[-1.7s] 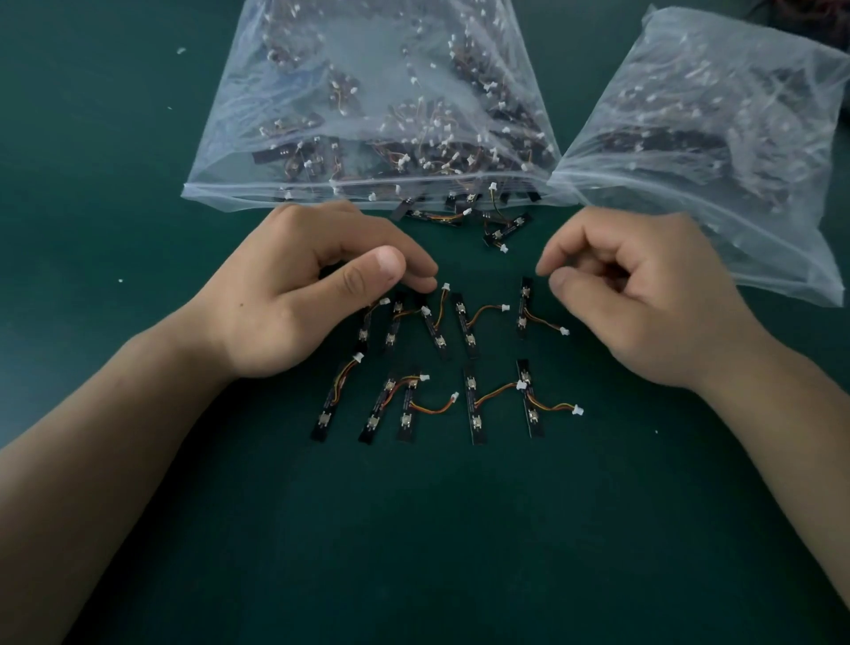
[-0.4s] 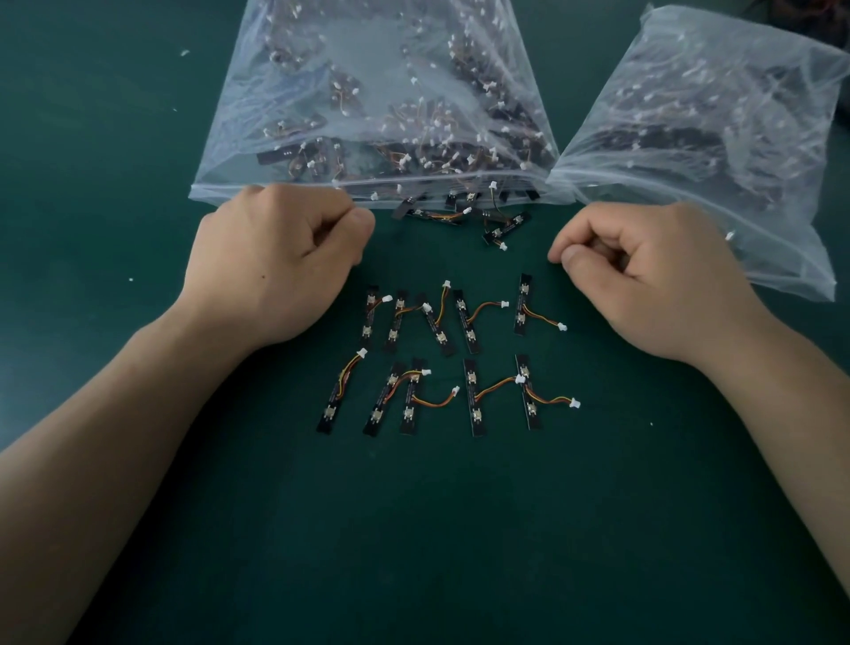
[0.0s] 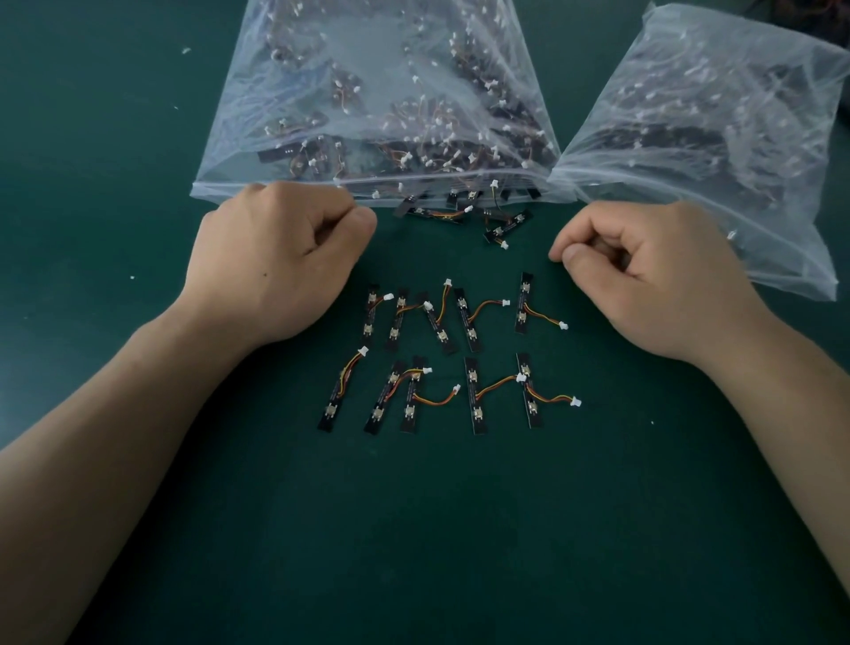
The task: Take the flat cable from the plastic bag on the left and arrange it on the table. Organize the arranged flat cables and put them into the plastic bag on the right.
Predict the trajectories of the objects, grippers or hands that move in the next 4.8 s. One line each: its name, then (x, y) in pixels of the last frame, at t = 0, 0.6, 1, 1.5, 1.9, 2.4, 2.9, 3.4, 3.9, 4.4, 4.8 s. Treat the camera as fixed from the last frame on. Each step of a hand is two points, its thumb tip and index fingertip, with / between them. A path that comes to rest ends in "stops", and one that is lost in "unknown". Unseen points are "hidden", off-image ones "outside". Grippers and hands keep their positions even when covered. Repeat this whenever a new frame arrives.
bunch of black flat cables with orange wires: (445, 355) (445, 355) (445, 355) (445, 356) (445, 355) (431, 358) (436, 349) (462, 338) (476, 297) (483, 283) (635, 185)
left hand: (355, 201)/(322, 241) (307, 337)/(339, 306) (303, 347)/(355, 303) (337, 397)/(374, 297) (347, 398)/(384, 291) (352, 397)/(383, 294) (399, 362)/(405, 309) (434, 342)/(432, 312) (410, 329)/(455, 307) (412, 329)/(446, 316) (411, 344)/(439, 332)
right hand: (572, 251)/(553, 267) (563, 327)/(541, 304) (561, 375)/(535, 301) (545, 410)/(525, 303) (540, 409)/(525, 305) (490, 415)/(496, 319) (452, 357)/(469, 308) (409, 422)/(449, 276) (480, 321)/(472, 293) (471, 296)/(493, 283) (624, 197)/(650, 208)

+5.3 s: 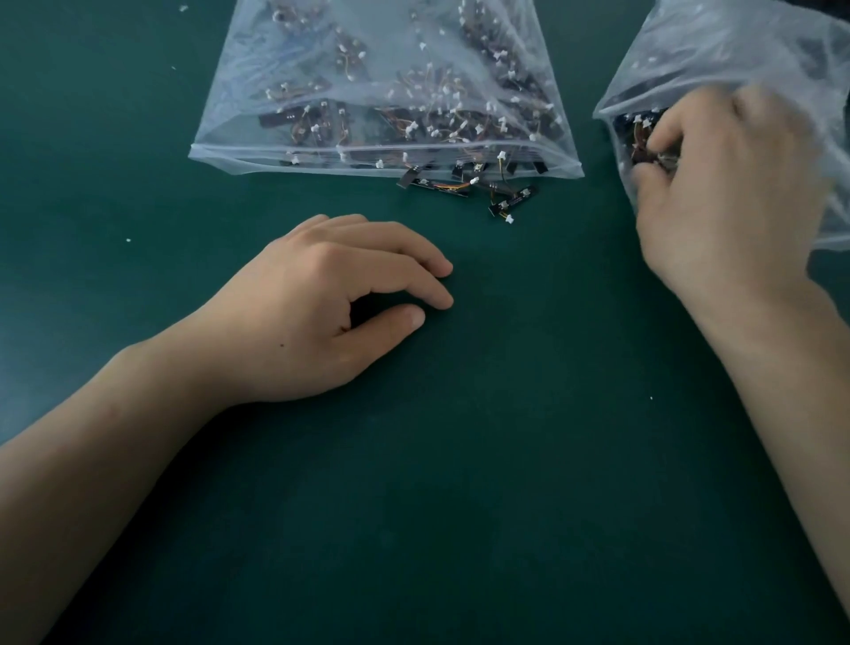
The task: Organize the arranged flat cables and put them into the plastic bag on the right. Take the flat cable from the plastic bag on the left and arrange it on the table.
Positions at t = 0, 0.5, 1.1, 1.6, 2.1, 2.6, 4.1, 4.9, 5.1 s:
smaller clear zip bag of cables: (741, 104) (736, 111) (721, 122) stops
black flat cable with orange wire: (442, 185) (442, 185) (444, 211) (416, 218) (426, 228) hidden (413, 259) (407, 235) (406, 229)
black flat cable with orange wire: hidden hidden hidden hidden hidden (488, 248) (461, 254) stops
black flat cable with orange wire: (513, 201) (513, 201) (511, 213) (494, 211) (491, 238) (497, 226) (510, 232) (500, 262) (493, 259)
left hand: (416, 308)/(442, 302) (416, 300)/(442, 296) (427, 206)/(439, 199) (409, 229)/(435, 211) (422, 242)/(453, 208) (457, 234)/(443, 246) (386, 252)/(375, 255) (406, 212)/(392, 215) (394, 225)/(420, 226)
right hand: (647, 165)/(671, 140) (643, 173)/(629, 158) (519, 221)/(505, 210) (518, 208)/(520, 203) (514, 222)/(499, 218) (525, 203)/(516, 184) (513, 223)/(503, 216) (496, 255)/(502, 259) (492, 245)/(495, 247)

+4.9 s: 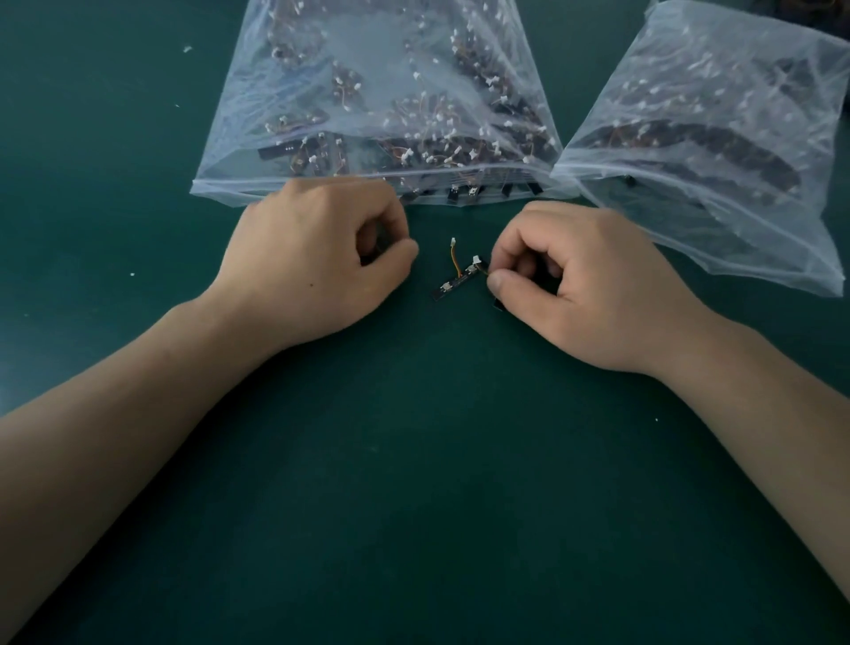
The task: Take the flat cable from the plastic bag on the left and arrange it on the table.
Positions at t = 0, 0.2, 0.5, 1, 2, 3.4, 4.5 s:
black flat cable with orange wire: (405, 262) (403, 256) (401, 247) (409, 269) (397, 277) (398, 300) hidden
black flat cable with orange wire: (460, 278) (460, 278) (454, 280) (422, 329) (425, 325) (428, 337) (439, 357)
black flat cable with orange wire: (498, 286) (491, 283) (485, 298) (487, 355) (496, 359) (480, 369) (473, 363)
left hand: (403, 239)/(390, 241) (392, 252)/(418, 252) (376, 237)/(402, 228) (389, 265)/(429, 258) (377, 294)/(443, 254) (414, 328)/(447, 291) (436, 367)/(463, 327)
right hand: (495, 278)/(500, 282) (489, 268)/(493, 270) (486, 281)/(490, 285) (479, 340)/(485, 340) (484, 340)/(491, 343) (466, 348)/(475, 349) (477, 341)/(486, 330)

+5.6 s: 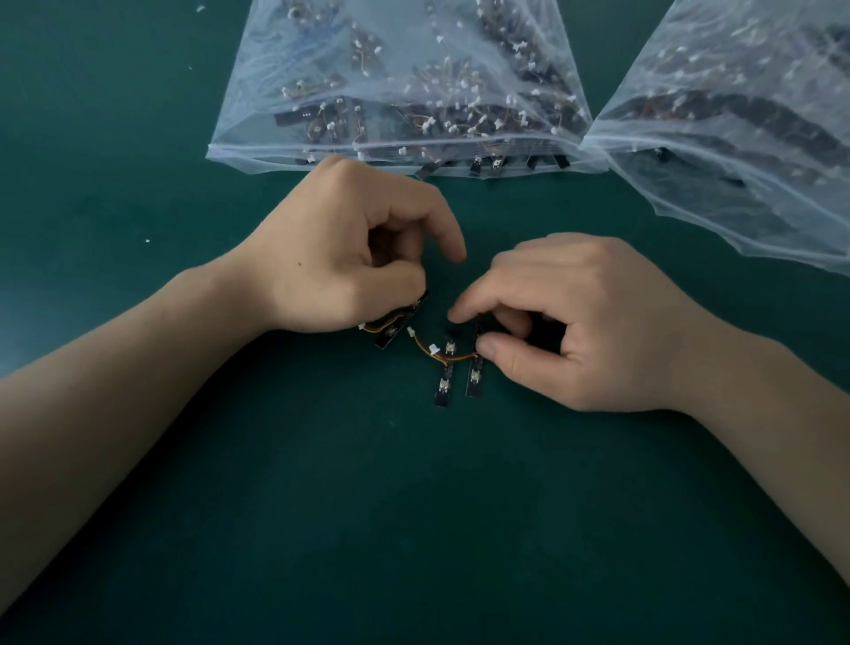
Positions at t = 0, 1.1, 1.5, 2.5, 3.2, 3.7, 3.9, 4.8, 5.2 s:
black flat cable with orange wire: (397, 326) (395, 357) (390, 346) (398, 341) (384, 351) stops
black flat cable with orange wire: (446, 366) (452, 372) (458, 376) (460, 372) (461, 372) (459, 376) (461, 372) (464, 345) (468, 350)
black flat cable with orange wire: (477, 360) (486, 368) (487, 374) (488, 375) (483, 371) (485, 371) (482, 372) (481, 342) (484, 338)
left hand: (406, 270)/(449, 263) (398, 329)/(409, 307) (400, 316)/(444, 289) (409, 325)/(447, 325) (407, 350)/(452, 349) (415, 346)/(435, 340) (415, 344)/(442, 345) (426, 339)/(434, 337) (415, 284)/(432, 270)
right hand: (481, 337)/(462, 324) (484, 337)/(464, 332) (479, 346)/(452, 348) (476, 348)/(453, 346) (470, 347)/(453, 347) (469, 343)/(459, 346) (471, 338)/(463, 345) (474, 315)/(467, 317) (466, 332)/(466, 324)

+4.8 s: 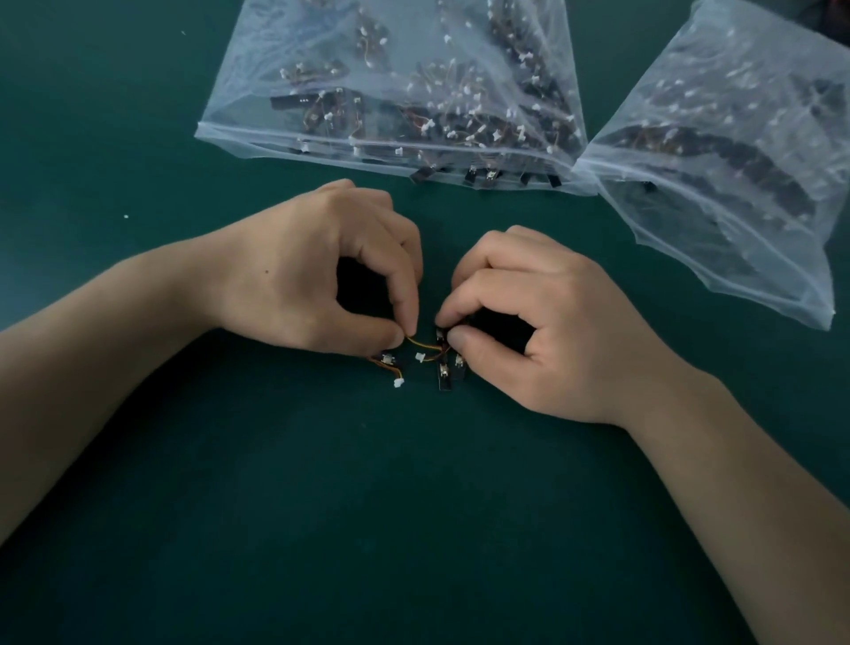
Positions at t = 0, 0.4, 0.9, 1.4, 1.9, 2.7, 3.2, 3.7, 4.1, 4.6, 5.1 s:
black flat cable with orange wire: (372, 354) (369, 355) (379, 347) (397, 354) (397, 350) (384, 346) stops
black flat cable with orange wire: (442, 354) (446, 359) (445, 352) (451, 346) (441, 348) (434, 352) (418, 347) stops
left hand: (407, 345)/(414, 345) (401, 293)/(418, 279) (386, 357)/(388, 339) (397, 325)/(410, 299) (414, 334)/(415, 318) (336, 324)/(418, 315) (371, 338)/(432, 307) (381, 286)/(417, 278) (409, 253)/(397, 276) (431, 169)/(430, 186) (432, 172)/(444, 162)
right hand: (455, 324)/(448, 325) (445, 341)/(446, 332) (434, 370)/(443, 329) (437, 375)/(432, 315) (429, 384)/(433, 313) (427, 384)/(425, 316) (413, 380)/(410, 311) (422, 356)/(418, 294) (459, 351)/(454, 310) (470, 260)/(492, 193) (470, 257)/(509, 184)

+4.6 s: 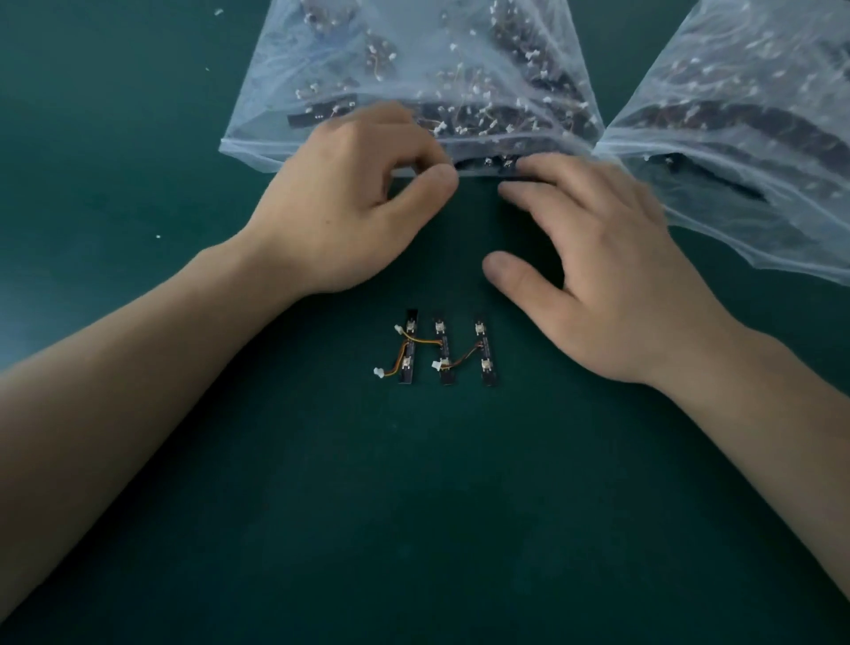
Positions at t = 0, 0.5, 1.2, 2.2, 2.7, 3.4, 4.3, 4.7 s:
black flat cable with orange wire: hidden hidden (545, 253) (534, 311) (538, 349) (535, 340) (527, 330) (528, 332)
black flat cable with orange wire: hidden hidden (458, 216) (453, 240) stops
left hand: (445, 164)/(445, 185) (446, 170)/(458, 161) (436, 204)/(460, 212) (410, 228)/(462, 240) (418, 227)/(462, 236) stops
right hand: (491, 253)/(508, 187) (491, 251)/(525, 177) (559, 245)/(532, 220) (540, 271)/(507, 281) (555, 320)/(574, 318) (569, 323)/(572, 326) (548, 339)/(510, 295) (546, 341)/(507, 305)

